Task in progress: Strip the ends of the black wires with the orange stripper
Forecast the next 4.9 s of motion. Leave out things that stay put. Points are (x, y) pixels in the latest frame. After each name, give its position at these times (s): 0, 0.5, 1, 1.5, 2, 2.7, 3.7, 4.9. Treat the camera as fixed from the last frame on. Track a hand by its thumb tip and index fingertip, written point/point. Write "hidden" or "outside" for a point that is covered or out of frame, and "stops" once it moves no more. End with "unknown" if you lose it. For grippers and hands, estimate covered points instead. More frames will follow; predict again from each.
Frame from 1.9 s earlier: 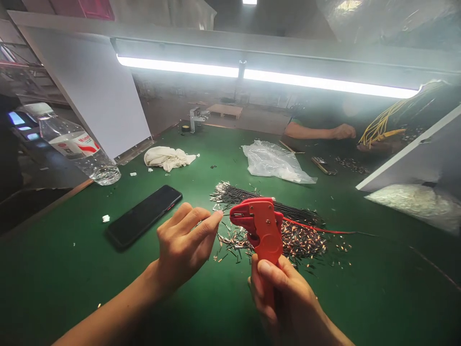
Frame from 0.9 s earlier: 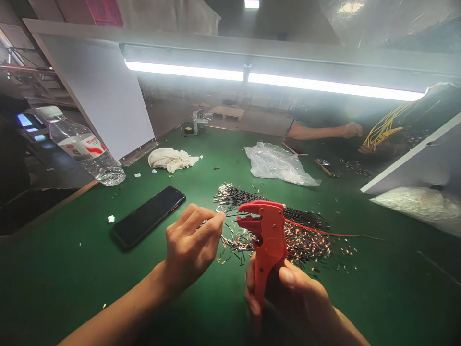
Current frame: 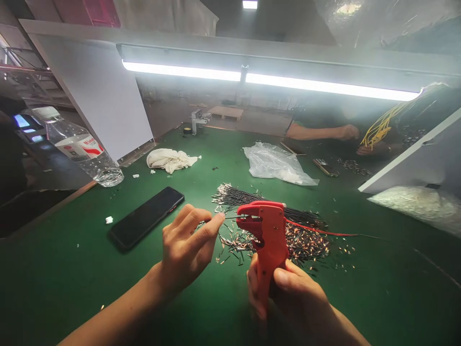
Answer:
left hand: (213, 223)/(226, 220) (212, 221)/(227, 219) (217, 220)/(226, 220) (217, 221)/(226, 222) (215, 221)/(224, 220) (213, 222)/(226, 222) (220, 223)/(227, 221) (222, 225)/(231, 224)
right hand: (274, 272)/(256, 288) (272, 268)/(260, 285) (269, 260)/(259, 275) (271, 262)/(258, 289) (270, 263)/(258, 285) (271, 262)/(267, 289) (265, 257)/(263, 271) (267, 258)/(262, 287)

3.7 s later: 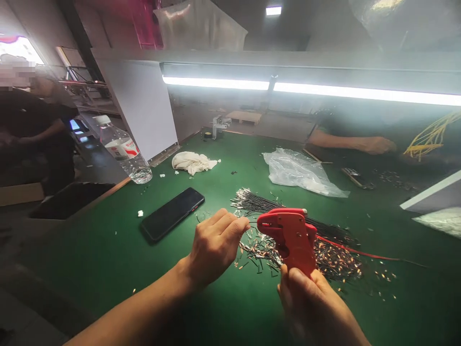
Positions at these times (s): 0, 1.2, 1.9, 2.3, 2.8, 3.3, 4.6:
orange wire stripper: (298, 252) (300, 253) (302, 251) (304, 253) (313, 243) (301, 250) (303, 251)
short black wire: (249, 223) (251, 224) (252, 224) (252, 225) (247, 221) (245, 219) (236, 226)
right hand: (290, 267)/(286, 281) (293, 268)/(285, 298) (300, 263)/(292, 295) (293, 268)/(296, 295) (313, 254)/(289, 277) (298, 265)/(281, 285) (300, 272)/(291, 299)

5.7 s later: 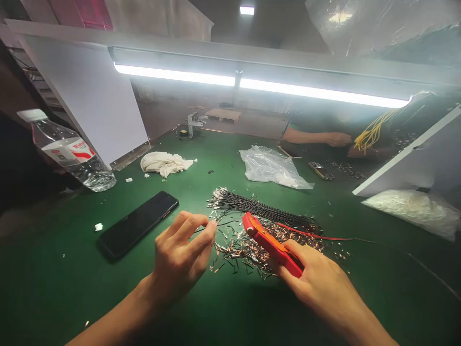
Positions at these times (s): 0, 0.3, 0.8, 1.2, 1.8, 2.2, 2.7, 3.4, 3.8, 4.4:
orange wire stripper: (275, 247) (272, 309) (253, 329) stops
short black wire: (204, 228) (209, 232) (229, 246) (247, 258) (249, 262) (250, 264) (250, 253) (248, 253) (249, 253) (245, 276)
left hand: (209, 231)/(219, 230) (214, 234)/(222, 235) (227, 248)/(237, 250) (239, 261)/(242, 258) (241, 270)/(239, 282) (236, 268)/(239, 272) (233, 250)/(237, 254) (231, 251)/(240, 255) (230, 253)/(243, 255) (249, 298)/(266, 309)
right hand: (273, 264)/(283, 269) (277, 319)/(289, 301) (257, 306)/(257, 278) (259, 260)/(251, 263) (259, 264)/(254, 274) (266, 255)/(261, 265) (271, 250)/(264, 257) (266, 251)/(262, 260) (261, 256)/(255, 255) (252, 279)/(245, 280)

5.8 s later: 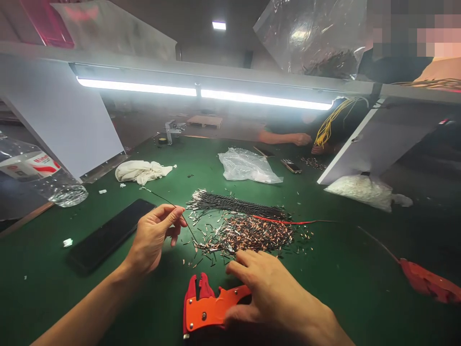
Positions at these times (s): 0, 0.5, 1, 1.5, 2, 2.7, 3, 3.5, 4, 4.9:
orange wire stripper: (223, 308) (222, 307) (236, 265) (224, 257) (224, 255) (227, 252) (224, 255) (227, 253) (226, 252) (225, 249)
short black wire: (177, 209) (169, 207) (160, 207) (160, 212) (177, 254) (173, 220) (175, 222) (181, 226) (179, 230) (171, 234)
left hand: (187, 210)/(183, 215) (178, 206)/(173, 209) (165, 205)/(161, 210) (169, 211)/(166, 214) (187, 236)/(191, 239) (178, 219)/(173, 225) (190, 224)/(182, 236) (194, 231)/(191, 239) (194, 233)/(192, 241) (189, 239)/(191, 246)
right hand: (226, 326)/(236, 286) (251, 331)/(243, 298) (264, 296)/(236, 282) (254, 316)/(213, 271) (241, 322)/(208, 271) (238, 315)/(213, 264) (233, 291)/(210, 271) (233, 308)/(211, 268) (231, 306)/(211, 272) (232, 296)/(214, 266)

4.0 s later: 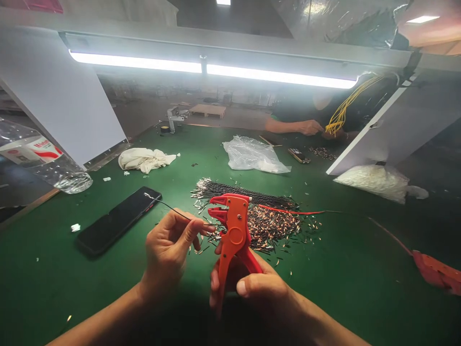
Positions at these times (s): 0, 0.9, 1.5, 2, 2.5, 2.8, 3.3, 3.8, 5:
orange wire stripper: (236, 240) (237, 238) (238, 236) (239, 235) (240, 235) (236, 238) (247, 229) (244, 227) (243, 248)
short black wire: (185, 217) (177, 221) (170, 235) (178, 239) (189, 242) (189, 237) (189, 222) (207, 226) (184, 205)
left hand: (201, 220)/(199, 228) (196, 226)/(198, 233) (198, 238)/(198, 243) (207, 245)/(207, 249) (210, 247)/(213, 249) (212, 244)/(214, 247) (205, 229)/(207, 236) (218, 227)/(211, 239) (179, 198)/(188, 206)
right hand: (240, 293)/(219, 260) (241, 284)/(222, 254) (242, 283)/(223, 252) (235, 261)/(224, 258) (235, 249)/(228, 262) (231, 255)/(232, 272) (242, 244)/(233, 248) (239, 253)/(228, 242) (242, 289)/(217, 255)

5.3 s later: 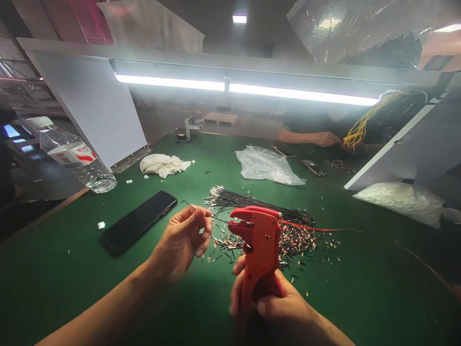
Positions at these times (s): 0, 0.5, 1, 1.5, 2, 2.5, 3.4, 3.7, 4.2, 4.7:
orange wire stripper: (261, 263) (256, 269) (261, 265) (263, 260) (270, 249) (264, 253) (262, 262) (261, 261) (264, 255) (265, 254)
short black wire: (205, 215) (208, 218) (209, 218) (209, 218) (213, 216) (205, 229) (219, 232) (217, 232) (217, 224) (215, 226)
left hand: (205, 209)/(209, 217) (210, 212)/(212, 221) (214, 214)/(212, 224) (215, 215)/(213, 225) (217, 217)/(204, 239) (218, 233)/(223, 231) (215, 229)/(219, 240) (214, 228)/(221, 242) (218, 225)/(222, 224) (219, 227)/(221, 228)
right hand: (257, 314)/(236, 274) (253, 322)/(233, 284) (255, 298)/(242, 280) (260, 296)/(254, 288) (265, 274)/(260, 279) (266, 285)/(255, 281) (260, 296)/(247, 283) (262, 299)/(250, 281) (268, 286)/(261, 289) (264, 278)/(263, 290)

